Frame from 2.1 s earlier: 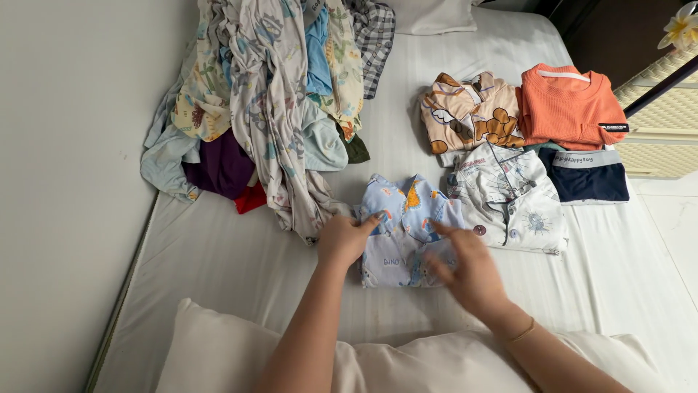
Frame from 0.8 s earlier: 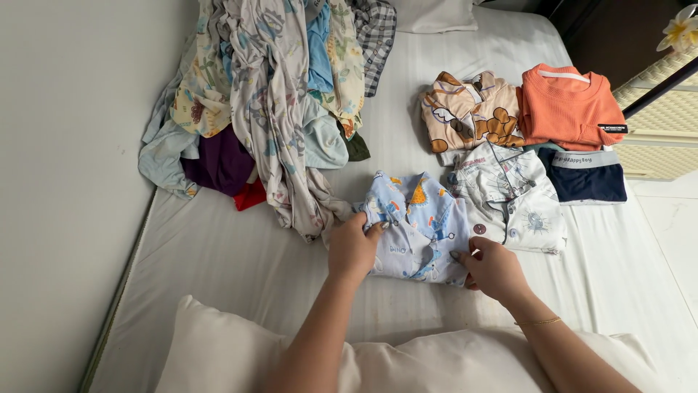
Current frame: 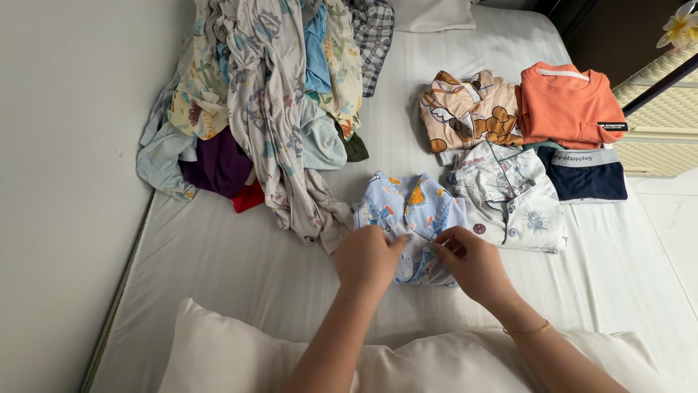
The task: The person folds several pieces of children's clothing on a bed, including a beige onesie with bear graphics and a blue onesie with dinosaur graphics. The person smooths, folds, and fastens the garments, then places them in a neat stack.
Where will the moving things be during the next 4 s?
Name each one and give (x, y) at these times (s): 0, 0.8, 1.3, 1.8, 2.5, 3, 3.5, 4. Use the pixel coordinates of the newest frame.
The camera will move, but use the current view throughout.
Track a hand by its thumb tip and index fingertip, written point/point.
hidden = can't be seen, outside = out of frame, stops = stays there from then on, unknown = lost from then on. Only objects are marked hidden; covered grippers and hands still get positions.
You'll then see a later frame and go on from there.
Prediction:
left hand: (404, 242)/(385, 246) (398, 259)/(397, 257) (405, 258)/(402, 256) (407, 254)/(406, 253) (406, 255)/(408, 251) (409, 257)/(407, 251) (411, 259)/(410, 257) (416, 258)/(409, 254)
right hand: (433, 248)/(440, 245) (403, 271)/(426, 263) (431, 254)/(424, 258) (430, 258)/(419, 260) (431, 256)/(420, 260) (427, 257)/(417, 259) (430, 263)/(433, 250) (432, 264)/(432, 248)

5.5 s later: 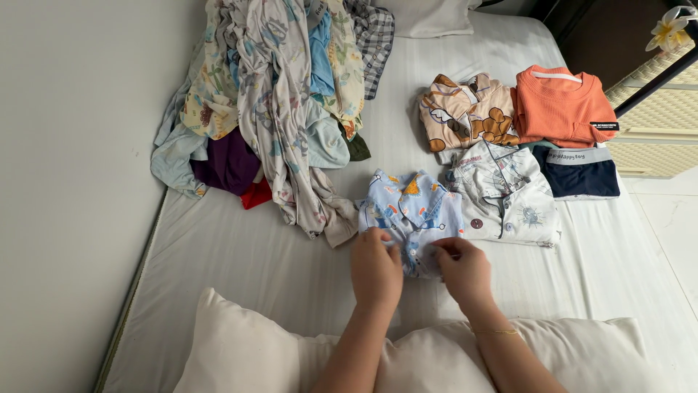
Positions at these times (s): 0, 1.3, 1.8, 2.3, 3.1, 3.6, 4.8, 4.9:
light blue dinosaur-print collared garment: (411, 223) (464, 118) (468, 107) (469, 116) (479, 109) stops
off-white patterned pajama pants: (275, 104) (275, 104) (275, 104) (275, 104) (279, 108) (398, 248) (401, 262) (410, 267)
left hand: (397, 248)/(385, 237) (439, 143)/(429, 126) (403, 115)/(422, 123) (420, 120)/(418, 119) (294, 136)/(286, 127) (406, 253)/(408, 256) (419, 267)/(419, 253) (424, 286)/(420, 256)
right hand: (437, 252)/(436, 248) (505, 135)/(503, 119) (459, 149)/(449, 114) (454, 165)/(435, 136) (404, 199)/(398, 188) (448, 188)/(410, 204) (448, 279)/(456, 260) (471, 261)/(470, 249)

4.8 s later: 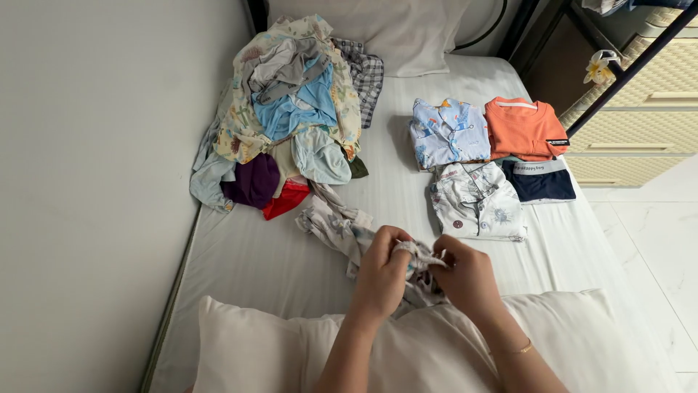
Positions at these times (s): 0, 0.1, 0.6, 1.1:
off-white patterned pajama pants: (395, 257) (403, 260) (413, 268) (413, 275)
left hand: (406, 255)/(406, 244) (411, 270)/(407, 247) (409, 265)/(401, 256) (407, 263)/(411, 244)
right hand: (435, 270)/(441, 255) (453, 254)/(452, 245) (434, 262)/(431, 248) (441, 264)/(439, 245)

